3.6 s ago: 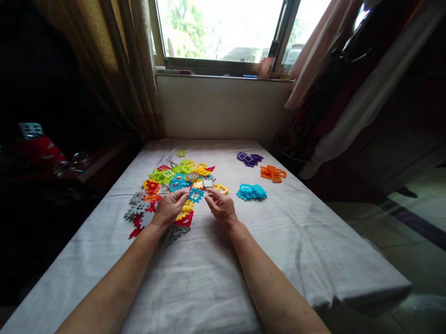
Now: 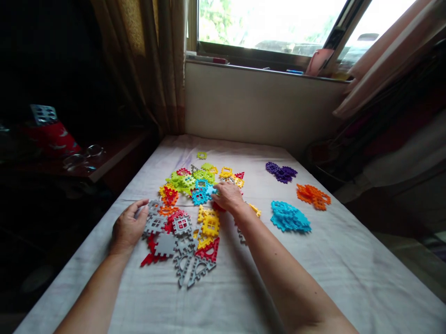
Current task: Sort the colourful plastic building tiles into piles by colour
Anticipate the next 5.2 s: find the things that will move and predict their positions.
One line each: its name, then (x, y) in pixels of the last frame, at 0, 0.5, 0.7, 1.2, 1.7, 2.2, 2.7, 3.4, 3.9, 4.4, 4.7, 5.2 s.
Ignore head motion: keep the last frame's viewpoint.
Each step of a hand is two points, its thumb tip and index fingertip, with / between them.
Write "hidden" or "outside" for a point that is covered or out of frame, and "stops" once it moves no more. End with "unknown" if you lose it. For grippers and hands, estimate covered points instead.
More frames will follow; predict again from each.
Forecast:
solid blue square tile: (210, 190) (224, 196) (262, 195) (268, 204) (268, 205) (268, 205) (268, 205) hidden hidden hidden hidden hidden
blue window tile: (199, 198) (199, 198) (199, 198) (199, 198) (200, 202) (214, 195) (289, 208) hidden hidden hidden hidden hidden
blue arch tile: hidden hidden hidden hidden hidden hidden (208, 193) (207, 193) (226, 198) (231, 200) (226, 200) (224, 197)
red square frame tile: hidden hidden hidden hidden hidden hidden hidden hidden (213, 203) (218, 209) (214, 211) (212, 194)
left hand: (145, 207)/(147, 202) (145, 207)/(147, 201) (146, 207)/(147, 202) (146, 207)/(147, 202) (146, 207)/(148, 201) (146, 207)/(148, 202) (146, 207)/(147, 203) (146, 207)/(148, 202) (146, 207)/(147, 202) (147, 208)/(148, 202) (148, 208)/(149, 202) (159, 210)/(160, 202)
right hand: (212, 196)/(213, 192) (228, 202)/(227, 195) (265, 203)/(263, 196) (263, 205)/(262, 197) (204, 207)/(201, 200) (222, 203)/(223, 196) (284, 205)/(284, 203) (203, 199)/(212, 195) (226, 201)/(228, 195) (229, 206)/(229, 199) (227, 208)/(227, 198) (224, 204)/(225, 197)

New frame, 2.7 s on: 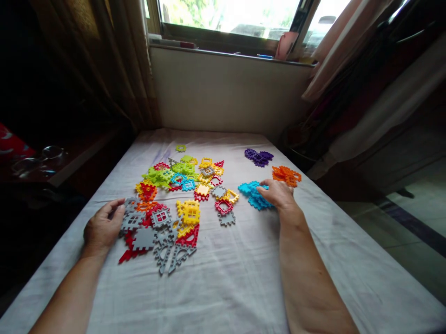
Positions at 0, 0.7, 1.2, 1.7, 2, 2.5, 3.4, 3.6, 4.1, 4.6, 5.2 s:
blue arch tile: (188, 185) (187, 185) (206, 187) (209, 189) (205, 189) (201, 186) (264, 186) hidden hidden hidden hidden
blue square frame tile: (178, 180) (178, 180) (178, 180) (178, 180) (178, 180) (178, 180) (178, 180) (178, 180) (176, 181) (242, 180) hidden
red square frame tile: hidden hidden (195, 194) (199, 199) (196, 201) (192, 185) stops
left hand: (121, 206)/(124, 202) (122, 206)/(125, 201) (122, 206)/(124, 201) (123, 207)/(124, 200) (123, 207)/(125, 200) (135, 207)/(137, 199) (133, 207)/(135, 201) (130, 206)/(134, 201) (128, 206)/(132, 201) unknown
right hand: (260, 187)/(260, 185) (184, 191)/(193, 187) (205, 190)/(207, 184) (207, 194)/(207, 187) (206, 196)/(205, 187) (201, 193)/(202, 186) (260, 181)/(263, 181) (234, 179)/(235, 177) (179, 187)/(181, 182) (239, 185)/(239, 178) (255, 185)/(254, 180)

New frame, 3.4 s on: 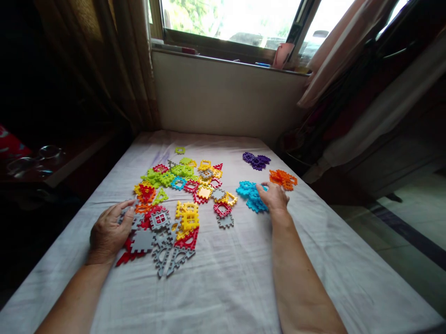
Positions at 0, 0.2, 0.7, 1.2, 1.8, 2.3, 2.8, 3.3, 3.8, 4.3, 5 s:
blue square frame tile: (178, 184) (178, 184) (175, 184) (240, 183) hidden hidden hidden hidden hidden hidden hidden
small blue tile: hidden hidden hidden hidden hidden (172, 177) (218, 177) hidden hidden hidden hidden
pile of blue tiles: (254, 197) (254, 197) (254, 197) (254, 197) (254, 197) (254, 197) (254, 197) (259, 191) (238, 171) (232, 163) (236, 163)
right hand: (257, 185)/(260, 185) (232, 182)/(233, 180) (178, 190)/(179, 185) (237, 188)/(237, 181) (253, 188)/(252, 183) (254, 184)/(252, 181) (270, 183)/(270, 181) (247, 205)/(258, 185) (232, 179)/(240, 167) (234, 168)/(234, 160) (215, 170)/(216, 162)

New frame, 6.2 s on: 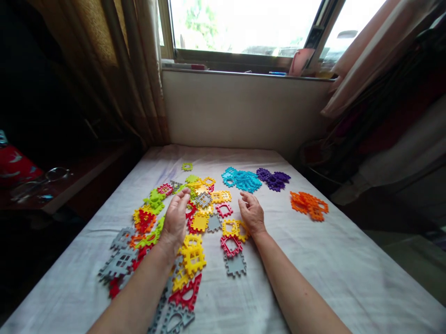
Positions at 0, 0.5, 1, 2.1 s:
left hand: (188, 194)/(189, 188) (188, 172)/(187, 166) (190, 182)/(189, 179) (159, 209)/(156, 197)
right hand: (240, 200)/(238, 193) (240, 199)/(236, 195) (240, 200)/(235, 197) (197, 196)/(200, 190)

